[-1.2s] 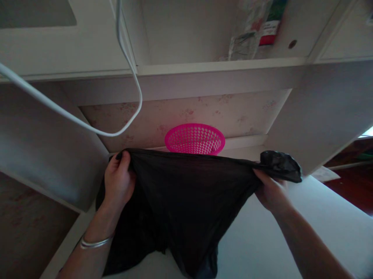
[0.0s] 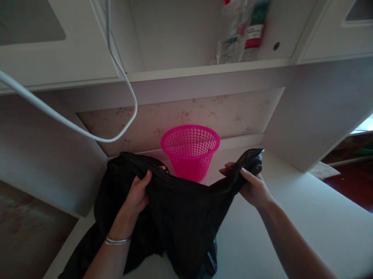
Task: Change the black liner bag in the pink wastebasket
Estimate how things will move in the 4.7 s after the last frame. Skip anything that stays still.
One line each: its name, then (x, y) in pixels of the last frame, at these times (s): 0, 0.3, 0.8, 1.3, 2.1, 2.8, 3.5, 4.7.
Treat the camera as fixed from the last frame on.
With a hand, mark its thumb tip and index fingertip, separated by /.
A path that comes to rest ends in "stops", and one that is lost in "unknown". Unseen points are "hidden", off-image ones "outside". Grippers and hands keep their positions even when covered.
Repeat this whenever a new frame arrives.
filled black trash bag: (191, 225) (188, 215) (188, 217) (192, 239) (196, 243) (200, 246) (197, 245) (201, 244)
left hand: (152, 168)/(157, 167) (128, 169)/(132, 167) (143, 179)/(149, 168) (173, 180)/(176, 184) (190, 199)/(190, 202) (199, 219)/(205, 218) (194, 206)/(195, 197) (194, 223)/(206, 208)
right hand: (240, 167)/(230, 164) (262, 160)/(252, 159) (232, 178)/(222, 170) (202, 185)/(205, 205) (188, 193)/(190, 195) (196, 188)/(194, 192) (198, 210)/(196, 212) (203, 202)/(195, 185)

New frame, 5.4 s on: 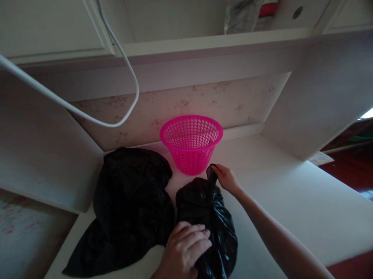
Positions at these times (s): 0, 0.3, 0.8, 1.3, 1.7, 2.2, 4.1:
filled black trash bag: (210, 226) (208, 228) (204, 227) (213, 228) (247, 199) (253, 179) (265, 184)
left hand: (204, 258)/(217, 247) (201, 234)/(204, 235) (200, 189)/(201, 187) (212, 207)/(214, 193) (192, 211)/(191, 208) (192, 228)/(194, 224) (149, 237)/(148, 224)
right hand: (211, 165)/(213, 174) (210, 164)/(208, 170) (222, 193)/(214, 187) (213, 201)/(207, 203) (252, 176)/(251, 183) (252, 157)/(256, 152) (194, 228)/(191, 221)

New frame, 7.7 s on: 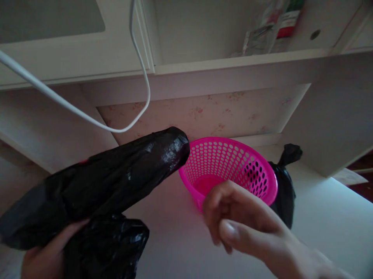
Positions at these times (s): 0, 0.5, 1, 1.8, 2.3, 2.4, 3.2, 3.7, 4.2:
empty black liner bag: hidden (108, 179) (171, 130) (213, 160) (210, 166) (212, 162) (217, 168) (218, 161) (211, 182)
right hand: (222, 225)/(211, 218) (150, 155)/(133, 135) (225, 113)/(215, 109) (243, 111)/(239, 104) (234, 150)/(244, 150) (254, 149)/(254, 140) (254, 174)/(258, 164) (268, 152)/(265, 146) (254, 156)/(248, 153)

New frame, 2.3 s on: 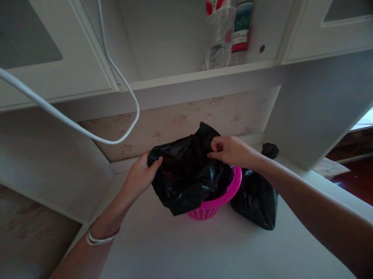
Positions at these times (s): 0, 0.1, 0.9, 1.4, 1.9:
empty black liner bag: (189, 172) (189, 169) (198, 173) (196, 167) (190, 188)
left hand: (163, 157)/(163, 155) (154, 161)/(153, 156) (159, 176)/(167, 174) (154, 155)/(156, 152) (147, 172)/(148, 169)
right hand: (208, 155)/(217, 154) (223, 154)/(223, 144) (231, 177)/(236, 166) (239, 155)/(239, 148) (227, 159)/(225, 156)

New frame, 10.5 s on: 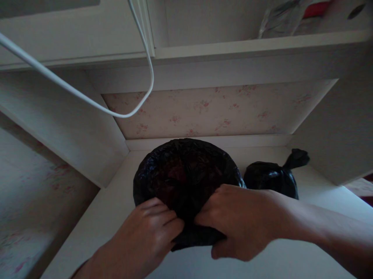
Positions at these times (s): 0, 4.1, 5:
empty black liner bag: (188, 188) (196, 178) (196, 175)
right hand: (217, 258)/(208, 235) (227, 201)/(238, 191) (228, 199)/(228, 186)

